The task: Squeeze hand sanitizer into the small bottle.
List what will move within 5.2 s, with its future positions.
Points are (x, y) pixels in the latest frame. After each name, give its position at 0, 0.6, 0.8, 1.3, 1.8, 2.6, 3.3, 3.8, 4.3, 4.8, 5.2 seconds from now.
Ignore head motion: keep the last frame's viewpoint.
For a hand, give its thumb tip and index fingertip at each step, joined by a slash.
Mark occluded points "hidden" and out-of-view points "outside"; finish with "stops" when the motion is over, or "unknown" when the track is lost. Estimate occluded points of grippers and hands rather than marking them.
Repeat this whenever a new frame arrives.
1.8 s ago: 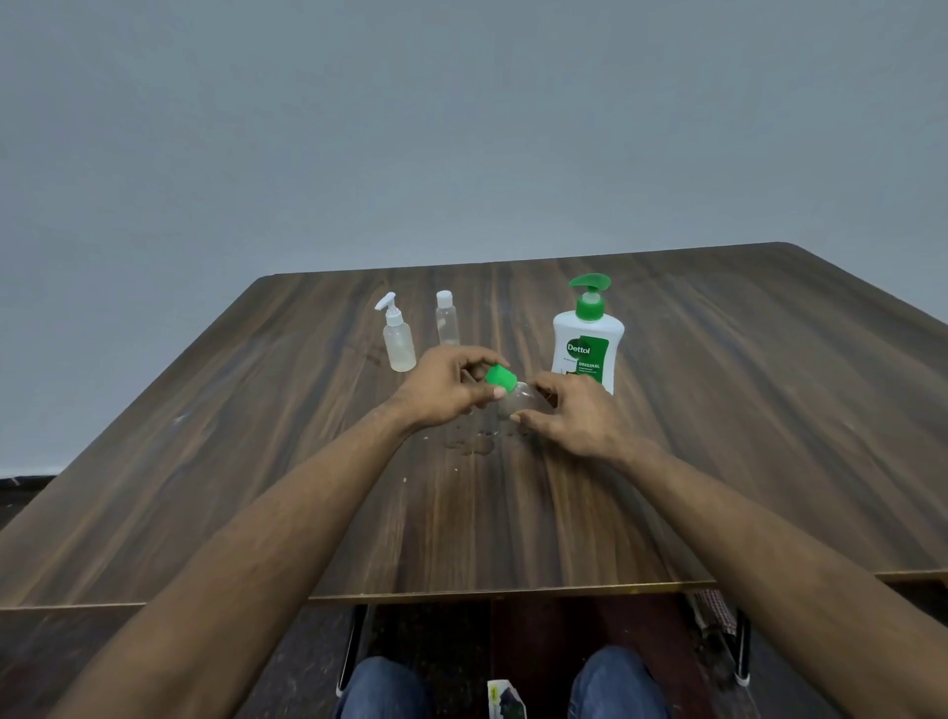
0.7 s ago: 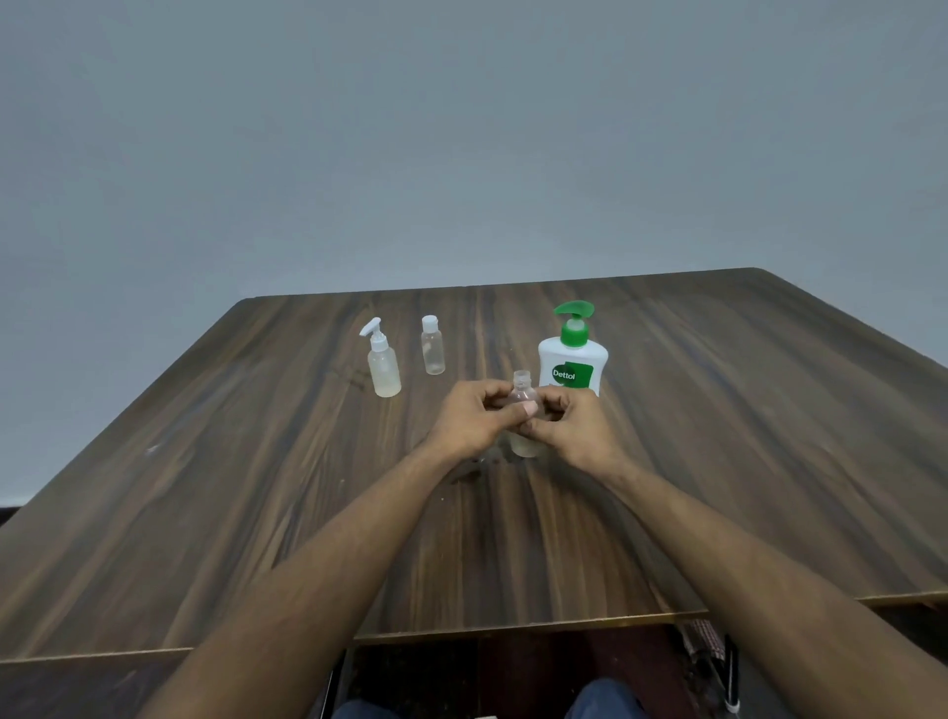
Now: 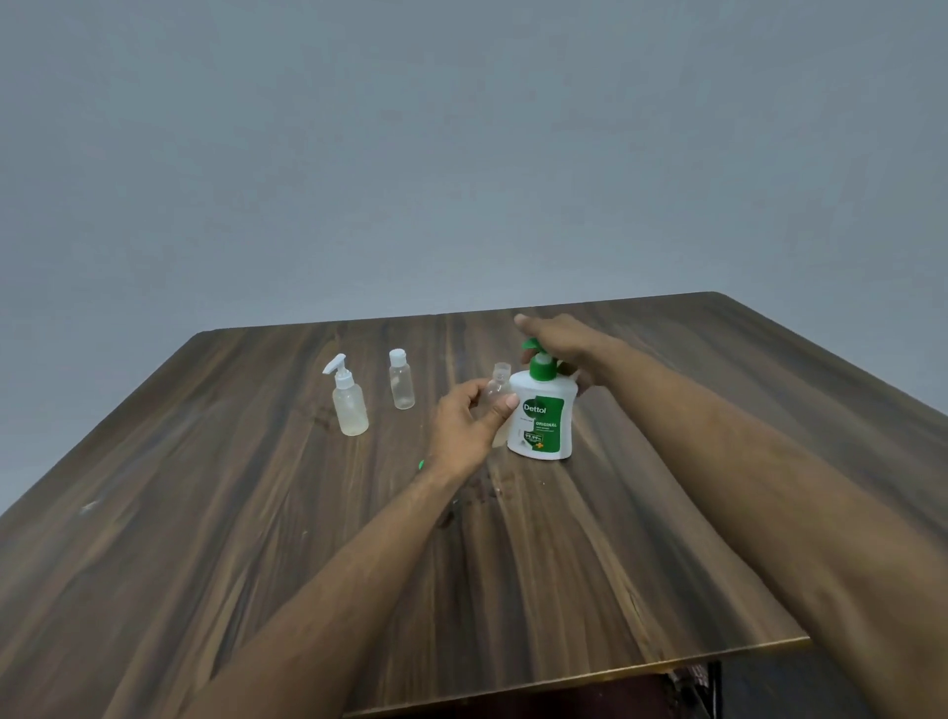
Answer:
small clear plastic bottle: (499, 403) (523, 419) (523, 418) (527, 417) (528, 417) (530, 421) (525, 415) (529, 416) (529, 420) stops
left hand: (517, 391)/(509, 392) (547, 423)/(546, 400) (545, 425)/(545, 403) (546, 418)/(541, 408) (544, 417)/(546, 407) (538, 415)/(543, 403) (539, 401)/(539, 399) (541, 400)/(540, 401) (543, 405)/(543, 402) stops
right hand: (517, 319)/(521, 356) (544, 358)/(524, 339) (555, 354)/(530, 346) (549, 358)/(535, 348) (575, 351)/(531, 351) (520, 325)/(527, 357) (514, 340)/(519, 374) (519, 348)/(522, 374) (502, 349)/(518, 382) (496, 341)/(517, 381) (504, 347)/(520, 379)

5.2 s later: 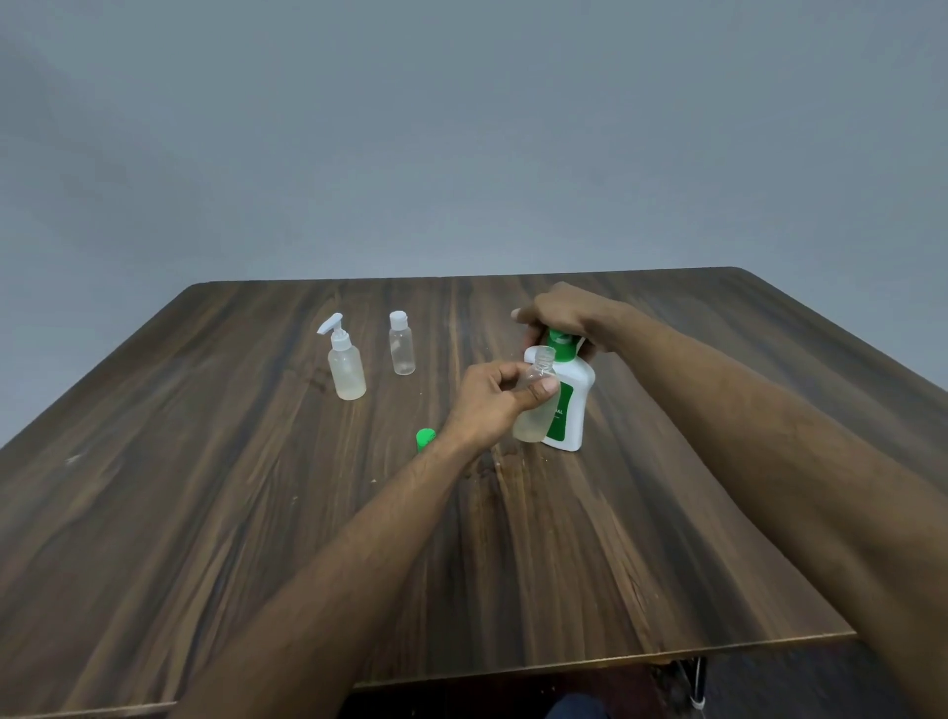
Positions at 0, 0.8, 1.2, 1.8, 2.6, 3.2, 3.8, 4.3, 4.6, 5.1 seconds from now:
right hand: (512, 314)/(528, 350) (499, 308)/(525, 352) (496, 304)/(524, 352) (492, 298)/(523, 349) (501, 312)/(526, 350) (506, 319)/(527, 350) (504, 314)/(525, 351) (501, 312)/(525, 351) (494, 302)/(525, 347) (496, 304)/(526, 349)

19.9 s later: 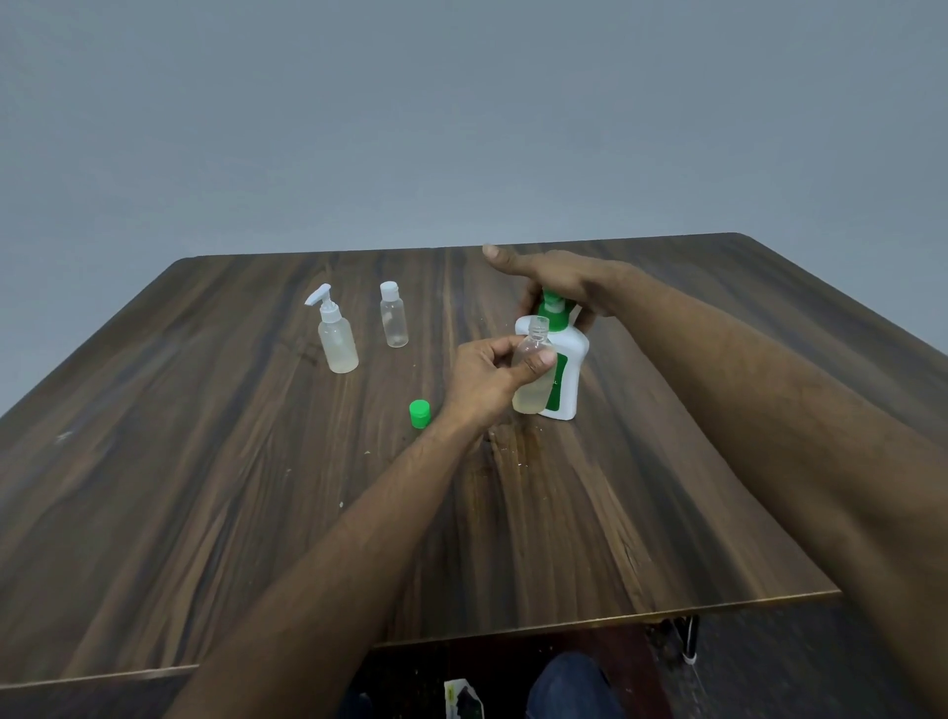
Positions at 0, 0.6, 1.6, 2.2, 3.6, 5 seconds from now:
right hand: (484, 247)/(518, 321) (482, 262)/(516, 321) (491, 264)/(518, 318) (484, 255)/(518, 319) (479, 261)/(519, 318) (483, 268)/(518, 318)

